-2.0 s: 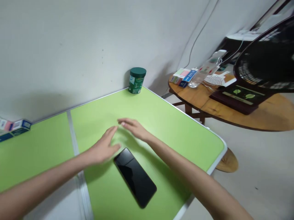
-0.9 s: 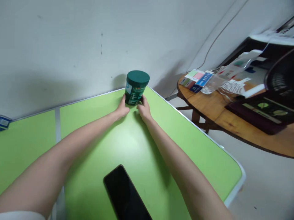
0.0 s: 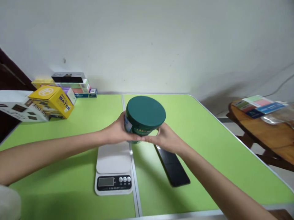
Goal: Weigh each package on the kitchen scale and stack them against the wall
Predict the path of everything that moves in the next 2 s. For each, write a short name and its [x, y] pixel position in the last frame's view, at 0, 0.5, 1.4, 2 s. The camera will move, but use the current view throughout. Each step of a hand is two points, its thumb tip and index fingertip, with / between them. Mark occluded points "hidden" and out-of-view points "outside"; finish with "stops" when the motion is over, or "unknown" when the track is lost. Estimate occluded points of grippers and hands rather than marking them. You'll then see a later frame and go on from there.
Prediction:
dark green round canister: [143, 118] [96, 152] [54, 111] [63, 96]
right hand: [139, 138]/[140, 120] [123, 164]/[123, 132] [74, 117]/[84, 107] [72, 103]/[82, 94]

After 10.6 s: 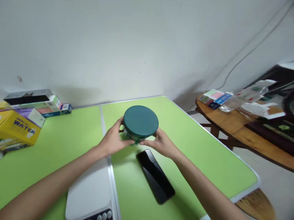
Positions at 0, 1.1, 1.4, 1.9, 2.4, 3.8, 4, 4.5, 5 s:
dark green round canister: [139, 125] [165, 96] [162, 92] [167, 91] [163, 89] stops
yellow carton box: [17, 130] [17, 130] [17, 130] [17, 130] [17, 130] [17, 130] [17, 130] [11, 140] [35, 178]
left hand: [135, 142]/[127, 116] [156, 113]/[159, 104] [158, 110]/[158, 103] [159, 110]/[159, 104] [160, 108]/[159, 103] [35, 180]/[45, 170] [30, 175]/[39, 161] [16, 189]/[25, 181] [30, 208]/[15, 162]
right hand: [139, 144]/[140, 123] [160, 104]/[170, 100] [159, 102]/[166, 96] [159, 95]/[175, 90] [156, 96]/[170, 91] [33, 183]/[29, 172] [14, 151]/[16, 143] [7, 144]/[13, 124] [40, 195]/[42, 155]

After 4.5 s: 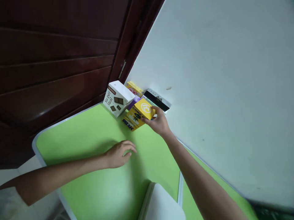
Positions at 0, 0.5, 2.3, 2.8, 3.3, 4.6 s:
yellow carton box: [139, 114] outside outside [291, 210] [288, 214] [288, 214]
left hand: [130, 153]/[136, 154] [172, 212]/[188, 168] unknown
right hand: [141, 118]/[150, 107] outside/[242, 209] outside outside outside [120, 112]/[125, 101]

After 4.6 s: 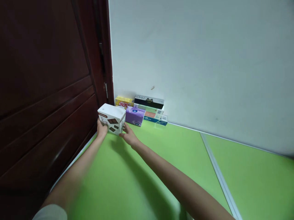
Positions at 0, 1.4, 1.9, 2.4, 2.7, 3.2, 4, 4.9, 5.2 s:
white Super Meal box: [112, 119] outside outside outside outside outside outside stops
purple tissue pack: [135, 116] [135, 116] [135, 116] [135, 116] [135, 116] [135, 116] [135, 116] [137, 116] [144, 121]
left hand: [107, 126]/[101, 117] outside/[171, 179] outside outside outside/[283, 140] [287, 165]/[286, 152] [191, 206]/[206, 189] [142, 124]/[144, 118] [145, 130]/[150, 123]
right hand: [119, 135]/[120, 121] outside unknown

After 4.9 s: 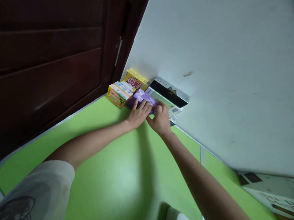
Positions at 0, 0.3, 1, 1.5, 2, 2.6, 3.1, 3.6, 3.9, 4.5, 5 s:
purple tissue pack: [143, 101] [151, 110] outside outside outside outside outside outside outside outside hidden
left hand: [146, 113]/[152, 106] [149, 123]/[159, 117] outside outside/[181, 200] outside outside outside outside outside outside [133, 138]/[145, 132]
right hand: [147, 114]/[150, 106] [156, 123]/[161, 123] outside outside unknown

